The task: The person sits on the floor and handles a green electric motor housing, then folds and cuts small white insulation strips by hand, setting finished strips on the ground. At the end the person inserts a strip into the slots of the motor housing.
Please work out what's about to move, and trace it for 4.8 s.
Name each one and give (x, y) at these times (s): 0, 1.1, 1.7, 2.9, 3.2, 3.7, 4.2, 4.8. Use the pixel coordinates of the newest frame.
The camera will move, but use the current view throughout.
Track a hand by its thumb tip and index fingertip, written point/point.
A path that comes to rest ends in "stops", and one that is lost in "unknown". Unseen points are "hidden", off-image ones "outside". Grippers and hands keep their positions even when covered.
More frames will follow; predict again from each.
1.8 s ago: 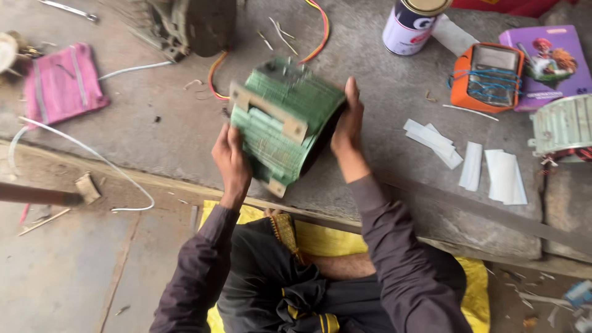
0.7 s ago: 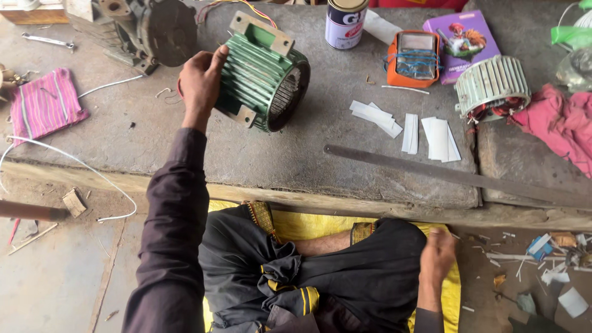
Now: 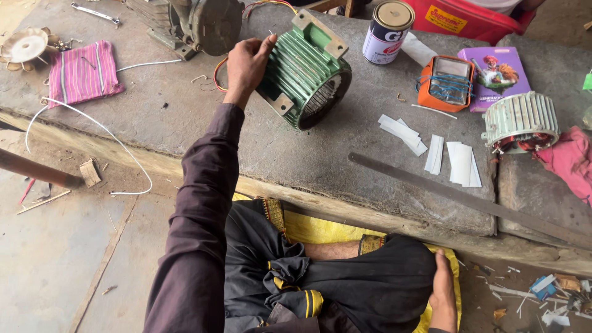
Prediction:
green electric motor housing: (304, 74) (298, 85) stops
white insulation strip: hidden hidden hidden (406, 117) (445, 141) (333, 245) (319, 247) (328, 249)
white insulation strip: hidden hidden hidden (409, 120) (446, 142) (334, 245) (320, 248) (326, 250)
left hand: (276, 33)/(268, 50) (226, 187)/(217, 193) (323, 270)/(319, 267) (338, 307)/(339, 291) outside (333, 235)/(334, 238) (320, 237)/(320, 236) (329, 239)/(328, 230)
right hand: (438, 245)/(428, 247) (451, 245)/(455, 241) outside (415, 123)/(420, 118) (458, 155)/(457, 153) (364, 280)/(371, 280) (381, 309)/(377, 321) (380, 291)/(388, 277)

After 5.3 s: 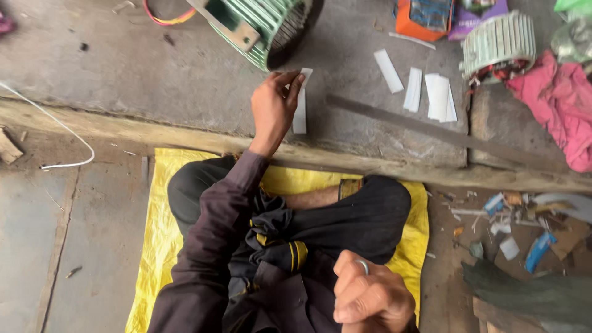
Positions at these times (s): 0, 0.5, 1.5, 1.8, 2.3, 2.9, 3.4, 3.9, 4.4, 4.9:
white insulation strip: (303, 79) (321, 196) (343, 213) (339, 215) (324, 230) (326, 218) stops
left hand: (300, 77)/(297, 74) (318, 184)/(318, 176) (329, 327)/(324, 299) (344, 314)/(329, 290) (324, 207)/(326, 197) (319, 204)/(320, 194) stops
right hand: (336, 313)/(349, 315) (333, 208)/(344, 178) (356, 207)/(359, 202) (351, 209)/(355, 204) (334, 211)/(333, 200) (327, 199)/(330, 194) (329, 203)/(330, 190) (330, 197)/(333, 188) stops

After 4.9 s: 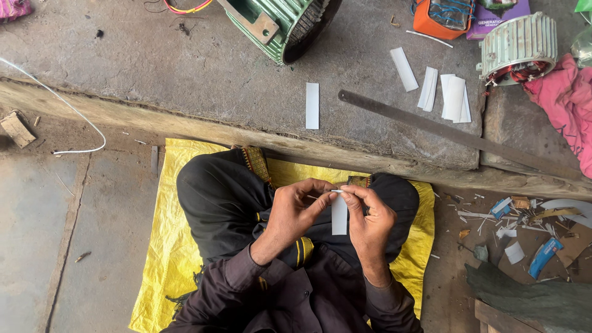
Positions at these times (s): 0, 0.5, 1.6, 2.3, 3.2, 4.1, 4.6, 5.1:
white insulation strip: (339, 214) (335, 213) (327, 215) (340, 176) (331, 205) (334, 205) stops
left hand: (332, 197)/(330, 188) (333, 197)/(330, 188) (326, 195)/(326, 193) (325, 192)/(314, 165) (328, 189)/(329, 179) (331, 190)/(330, 180) stops
right hand: (344, 192)/(346, 187) (342, 196)/(340, 188) (341, 195)/(333, 191) (356, 185)/(353, 181) (336, 193)/(338, 178) (340, 190)/(342, 178) stops

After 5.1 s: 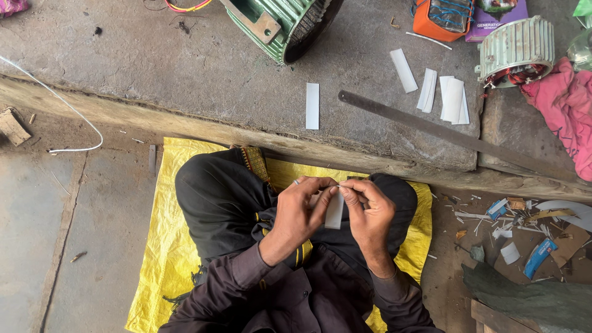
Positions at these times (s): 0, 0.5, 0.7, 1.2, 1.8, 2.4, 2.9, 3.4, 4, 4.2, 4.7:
white insulation strip: (335, 209) (334, 205) (331, 202) (348, 131) (344, 92) stops
white insulation strip: (313, 105) (313, 105) (313, 105) (313, 105) (309, 160) (323, 183) (318, 192) (321, 199) (325, 206) stops
left hand: (333, 193)/(331, 183) (332, 191)/(330, 183) (331, 193)/(328, 185) (309, 180)/(305, 160) (297, 170)/(293, 149) (318, 182)/(317, 174) (317, 187)/(311, 174) (322, 187)/(321, 178) (325, 188)/(327, 176) (326, 188)/(327, 175) (330, 189)/(328, 178)
right hand: (342, 190)/(344, 183) (342, 197)/(345, 179) (344, 191)/(343, 184) (358, 109)/(357, 102) (336, 169)/(337, 162) (338, 198)/(339, 194) (360, 196)/(365, 174) (334, 182)/(335, 174) (334, 190)/(335, 177) (337, 186)/(338, 177) (338, 185)/(340, 178)

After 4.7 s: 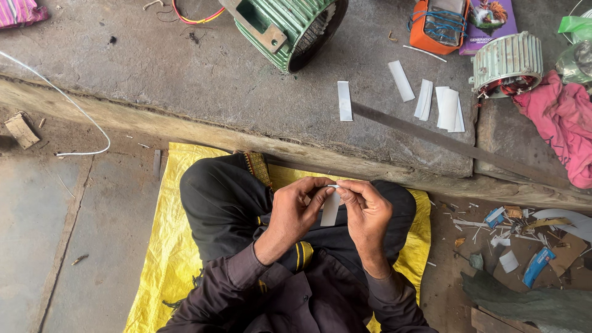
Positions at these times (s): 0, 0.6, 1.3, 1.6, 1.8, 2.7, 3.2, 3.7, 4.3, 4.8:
white insulation strip: (330, 206) (330, 209) (333, 191) (362, 182) (336, 201) (328, 204) (333, 205) (335, 208) (333, 202) (327, 206)
left hand: (331, 192)/(329, 182) (329, 190)/(328, 185) (321, 185)/(325, 180) (326, 198)/(324, 170) (330, 195)/(333, 182) (329, 190)/(329, 176) (329, 192)/(329, 182) stops
right hand: (339, 189)/(340, 182) (339, 194)/(341, 181) (335, 205)/(334, 191) (380, 179)/(379, 170) (345, 187)/(347, 170) (336, 190)/(337, 178) (338, 190)/(341, 180) (339, 189)/(342, 182) (340, 194)/(344, 177) (336, 188)/(336, 182)

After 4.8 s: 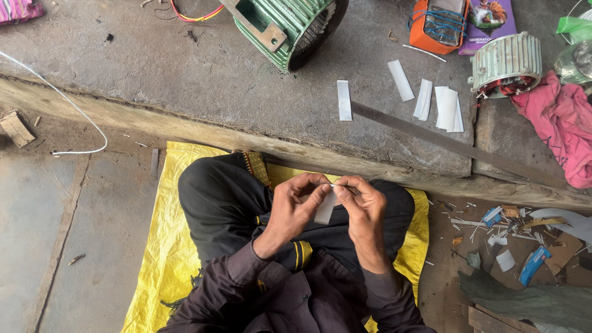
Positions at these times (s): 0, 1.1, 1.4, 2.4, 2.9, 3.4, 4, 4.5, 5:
white insulation strip: (326, 206) (298, 115) (301, 116) (302, 122) (302, 124) (302, 119) (302, 120) (289, 118) (291, 123)
long steel ruler: (460, 148) (460, 148) (458, 146) (435, 149) (429, 147) (434, 147) (442, 140) (430, 133) (425, 132)
left hand: (328, 189)/(329, 184) (312, 136)/(315, 119) (326, 145)/(317, 120) (338, 163)/(322, 124) (335, 168)/(319, 127) (331, 161)/(314, 120) (329, 161)/(313, 121) (324, 159)/(307, 120) (325, 167)/(310, 126)
right hand: (335, 188)/(335, 182) (353, 88)/(355, 85) (349, 114)/(359, 103) (327, 123)/(329, 114) (325, 116)/(326, 109) (324, 115)/(326, 108) (324, 124)/(325, 117) (314, 113)/(316, 111) (313, 116)/(314, 112)

